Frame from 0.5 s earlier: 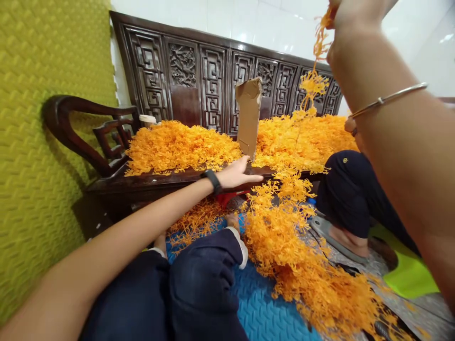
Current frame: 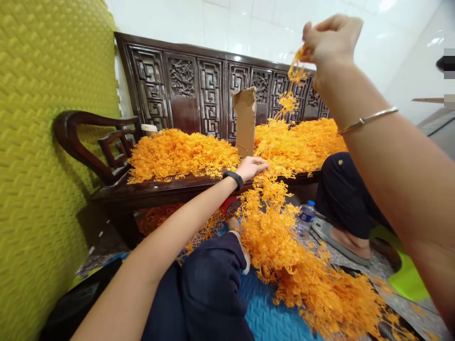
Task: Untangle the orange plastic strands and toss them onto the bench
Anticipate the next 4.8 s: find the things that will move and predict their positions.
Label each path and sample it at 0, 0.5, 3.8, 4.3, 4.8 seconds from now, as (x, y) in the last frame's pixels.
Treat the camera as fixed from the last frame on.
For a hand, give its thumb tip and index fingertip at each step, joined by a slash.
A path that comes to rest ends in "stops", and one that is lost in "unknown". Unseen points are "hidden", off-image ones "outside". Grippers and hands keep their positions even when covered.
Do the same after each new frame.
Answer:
orange plastic flower strand: (291, 90) (266, 152) hidden hidden (377, 129)
large tangle of orange plastic strands: (295, 260) (295, 260) hidden hidden (313, 239)
left hand: (269, 166)/(268, 171) (268, 155)/(269, 159) unknown
right hand: (303, 26)/(304, 37) (265, 162)/(271, 161) unknown

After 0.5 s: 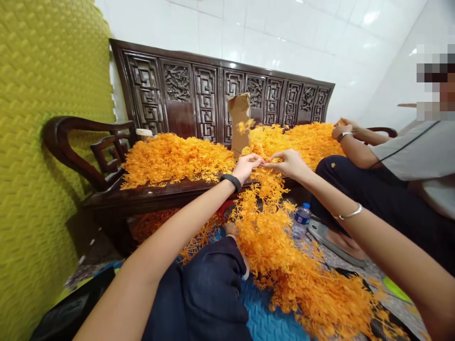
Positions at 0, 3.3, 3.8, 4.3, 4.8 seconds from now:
orange plastic flower strand: (260, 157) hidden hidden (364, 134) (349, 119)
large tangle of orange plastic strands: (291, 260) hidden hidden (307, 244) (305, 251)

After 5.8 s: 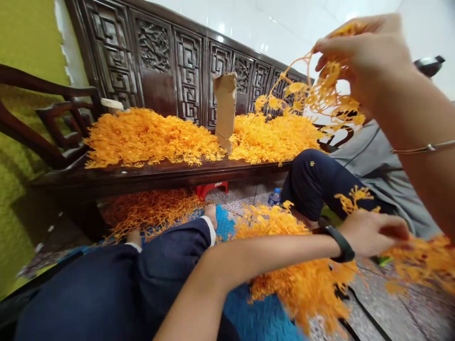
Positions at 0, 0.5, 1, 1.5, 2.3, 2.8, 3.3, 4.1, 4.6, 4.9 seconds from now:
orange plastic flower strand: (313, 93) (249, 79) (165, 179) (161, 202) (177, 202) (166, 210) (161, 217) (161, 207) (166, 213) (153, 220)
large tangle of orange plastic strands: (295, 265) (277, 296) (277, 296) hidden hidden hidden hidden hidden hidden hidden
left hand: (397, 246)/(397, 242) (284, 240)/(275, 220) (105, 99)/(131, 109) (173, 169)/(172, 187) (187, 221)/(187, 202) (187, 209)/(184, 213) (181, 202)/(179, 208) (179, 201)/(177, 208) (183, 209)/(180, 216) (178, 207)/(174, 214)
right hand: (311, 48)/(321, 52) (278, 35)/(279, 44) (161, 155)/(165, 159) (187, 195)/(184, 174) (186, 206)/(187, 212) (187, 207)/(190, 214) (211, 211)/(210, 220) (190, 194)/(190, 206) (195, 210)/(197, 219) (213, 208)/(219, 217)

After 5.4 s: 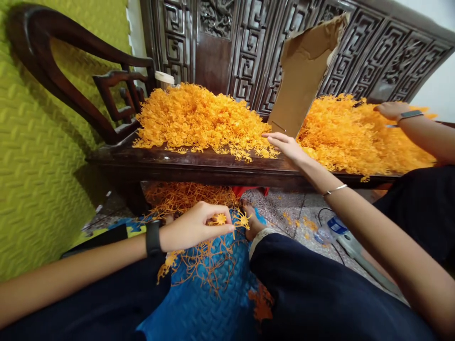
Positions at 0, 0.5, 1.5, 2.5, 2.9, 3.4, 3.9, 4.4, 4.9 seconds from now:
orange plastic flower strand: (210, 227) (211, 231) (233, 260) (210, 250) (203, 229) (202, 234) (192, 241) (191, 237) (199, 240)
left hand: (236, 227)/(228, 231) (237, 235)/(229, 240) (250, 272)/(245, 276) (243, 211)/(254, 223) (216, 174)/(227, 177) (231, 189)/(235, 186) (231, 213)/(228, 214) (223, 215)/(217, 216) (227, 212)/(233, 188)
right hand: (265, 141)/(261, 141) (247, 231)/(243, 241) (280, 280)/(287, 286) (262, 144)/(259, 147) (250, 215)/(239, 220) (228, 209)/(218, 211) (232, 233)/(245, 237) (269, 241)/(278, 250) (245, 147)/(245, 139)

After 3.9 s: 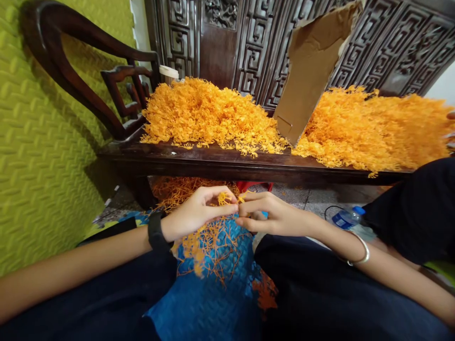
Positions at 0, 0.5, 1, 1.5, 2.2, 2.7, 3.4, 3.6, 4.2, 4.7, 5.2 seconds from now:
orange plastic flower strand: (203, 232) (202, 228) (209, 232) (209, 222) (196, 231) (189, 219) (205, 212) (207, 208) (201, 218) (199, 222) (198, 221)
left hand: (240, 207)/(236, 207) (233, 208)/(226, 209) (236, 206)/(241, 183) (210, 166)/(228, 168) (230, 201)/(227, 204) (210, 184)/(214, 186) (214, 174)/(221, 172) (215, 175)/(223, 172) (212, 175)/(220, 169) (212, 175)/(220, 171) (212, 176)/(219, 173)
right hand: (241, 225)/(253, 229) (276, 234)/(284, 243) (251, 142)/(250, 135) (239, 164)/(222, 172) (227, 210)/(240, 223) (270, 166)/(265, 178) (249, 158)/(251, 135) (253, 155)/(254, 133) (256, 140)/(259, 132) (261, 140)/(262, 132) (261, 141)/(262, 129)

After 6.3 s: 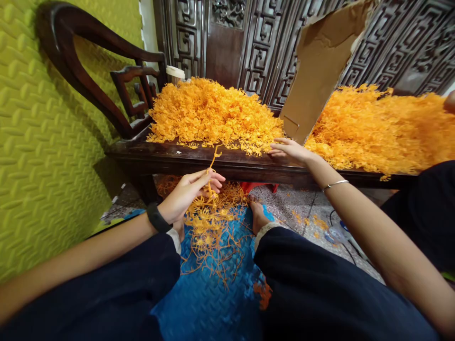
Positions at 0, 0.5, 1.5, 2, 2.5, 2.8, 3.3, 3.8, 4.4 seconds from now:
orange plastic flower strand: (206, 218) (209, 215) (201, 228) (204, 232) (211, 241) (214, 251) (216, 261) (203, 257) (232, 229)
left hand: (215, 170)/(223, 181) (218, 173)/(226, 177) (227, 180)/(228, 198) (233, 191)/(231, 210) (250, 223)/(236, 243) (265, 249)/(241, 264) (274, 265)/(246, 275) (257, 237)/(229, 258) (236, 211)/(250, 198)
right hand: (272, 145)/(271, 143) (233, 200)/(224, 201) (237, 208)/(235, 206) (236, 231)/(222, 229) (259, 247)/(277, 252) (272, 271)/(292, 261) (286, 290)/(306, 282) (300, 268)/(306, 277) (268, 154)/(269, 143)

